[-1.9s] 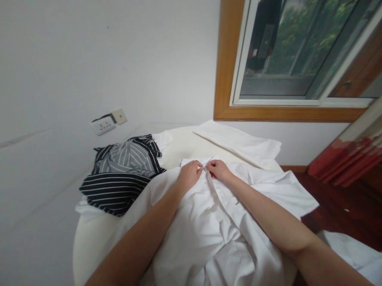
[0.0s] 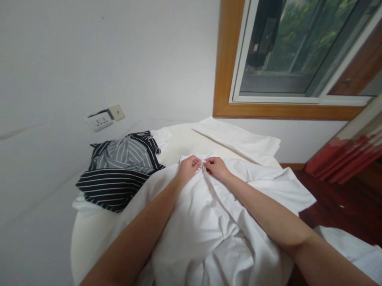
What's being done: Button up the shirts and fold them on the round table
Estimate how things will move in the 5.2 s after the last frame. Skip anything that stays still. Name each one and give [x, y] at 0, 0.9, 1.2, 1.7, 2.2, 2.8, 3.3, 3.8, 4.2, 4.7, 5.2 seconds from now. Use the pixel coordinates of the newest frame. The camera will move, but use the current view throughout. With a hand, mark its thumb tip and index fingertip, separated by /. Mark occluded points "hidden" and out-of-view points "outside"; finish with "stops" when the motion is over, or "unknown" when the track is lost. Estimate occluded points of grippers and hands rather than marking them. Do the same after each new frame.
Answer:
white button-up shirt: [209, 215] [209, 214] [208, 215] [209, 214] [209, 215] [209, 215] [209, 216] [210, 216] [209, 215] [208, 213] [203, 201]
left hand: [200, 162]/[201, 163] [201, 162]/[200, 163] [200, 163]/[200, 163] [197, 163]/[197, 158] [197, 161]/[196, 157] [198, 166]/[199, 159] [193, 165]/[198, 161] [194, 165]/[196, 159] [192, 162]/[194, 156] [196, 163]/[199, 158] [196, 154]/[199, 151]
right hand: [205, 164]/[204, 167] [205, 164]/[203, 165] [205, 165]/[203, 165] [204, 165]/[203, 165] [204, 164]/[202, 163] [204, 164]/[201, 163] [204, 165]/[201, 164] [204, 166]/[202, 161] [204, 168]/[198, 167] [207, 159]/[205, 162] [203, 151]/[203, 154]

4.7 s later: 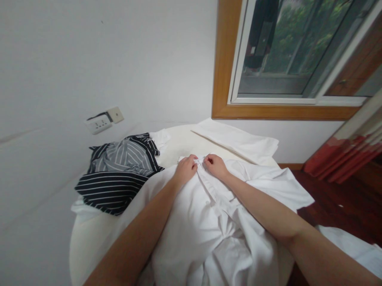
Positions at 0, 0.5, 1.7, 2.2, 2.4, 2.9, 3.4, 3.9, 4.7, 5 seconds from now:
white button-up shirt: [208, 215] [203, 203] [207, 207] stops
left hand: [195, 165]/[198, 160] [195, 155]/[198, 152] [197, 169]/[199, 166] [201, 168]/[202, 166] [200, 168]/[201, 167] [199, 167]/[198, 167] [199, 166]/[199, 167] stops
right hand: [207, 161]/[205, 164] [203, 153]/[202, 156] [205, 167]/[204, 169] [207, 165]/[204, 166] [207, 165]/[204, 166] [205, 166]/[204, 167] [205, 166]/[203, 167] stops

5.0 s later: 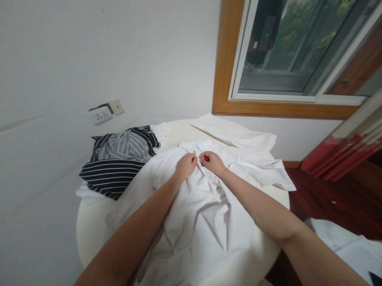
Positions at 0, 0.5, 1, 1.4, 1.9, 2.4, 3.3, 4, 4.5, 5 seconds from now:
white button-up shirt: [202, 196] [202, 196] [203, 196] [202, 196] [202, 196] [200, 190] [201, 184] stops
left hand: [195, 158]/[196, 161] [195, 157]/[196, 160] [197, 158]/[197, 160] [198, 159]/[198, 161] [195, 157]/[197, 158] [193, 154]/[196, 154] [198, 164]/[200, 163] stops
right hand: [202, 160]/[199, 159] [200, 156]/[201, 160] [202, 154]/[201, 160] [202, 154]/[201, 161] [204, 156]/[202, 159] [211, 166]/[204, 159] [209, 162]/[203, 161] [208, 163]/[206, 166] [205, 162]/[204, 163] [206, 161]/[203, 162]

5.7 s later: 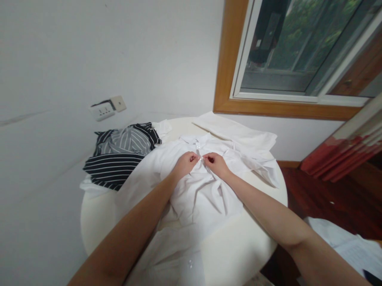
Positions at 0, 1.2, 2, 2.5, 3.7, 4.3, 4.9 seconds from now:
white button-up shirt: [202, 180] [201, 180] [201, 181] [201, 180] [199, 169] [199, 169] [201, 161]
left hand: [199, 158]/[199, 161] [199, 159]/[200, 163] [197, 159]/[199, 160] [198, 158]/[199, 159] [192, 161]/[192, 155] [183, 168]/[179, 168] [165, 157]/[171, 152]
right hand: [206, 160]/[202, 160] [203, 163]/[202, 162] [202, 157]/[203, 162] [202, 156]/[203, 162] [217, 156]/[212, 155] [228, 156]/[226, 159] [238, 137]/[233, 136]

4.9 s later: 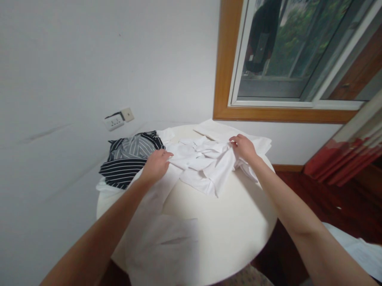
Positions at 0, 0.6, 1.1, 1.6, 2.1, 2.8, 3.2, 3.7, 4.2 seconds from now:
left hand: [168, 161]/[174, 157] [192, 171]/[186, 168] [191, 173]/[188, 171] [189, 173]/[189, 169] [191, 171]/[189, 171] [195, 170]/[194, 173] [200, 171]/[197, 175] stops
right hand: [233, 143]/[230, 142] [219, 156]/[220, 152] [221, 158]/[221, 158] [207, 160]/[207, 165] [203, 169]/[204, 175] [203, 168]/[202, 172] [203, 169]/[202, 172] [203, 170]/[203, 174] [204, 172]/[205, 177]

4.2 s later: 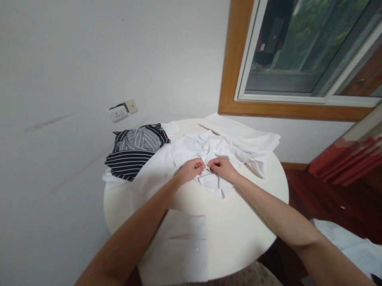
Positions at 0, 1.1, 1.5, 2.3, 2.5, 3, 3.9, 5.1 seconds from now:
left hand: [205, 167]/[204, 169] [204, 167]/[206, 168] [205, 165]/[205, 169] [205, 163]/[206, 167] [206, 164]/[207, 168] [207, 164]/[206, 166] [198, 143]/[197, 139] [187, 144]/[193, 144]
right hand: [210, 165]/[211, 171] [211, 167]/[208, 168] [210, 166]/[208, 166] [209, 160]/[211, 167] [209, 161]/[211, 168] [210, 158]/[209, 165] [216, 166]/[214, 156] [216, 153]/[212, 155]

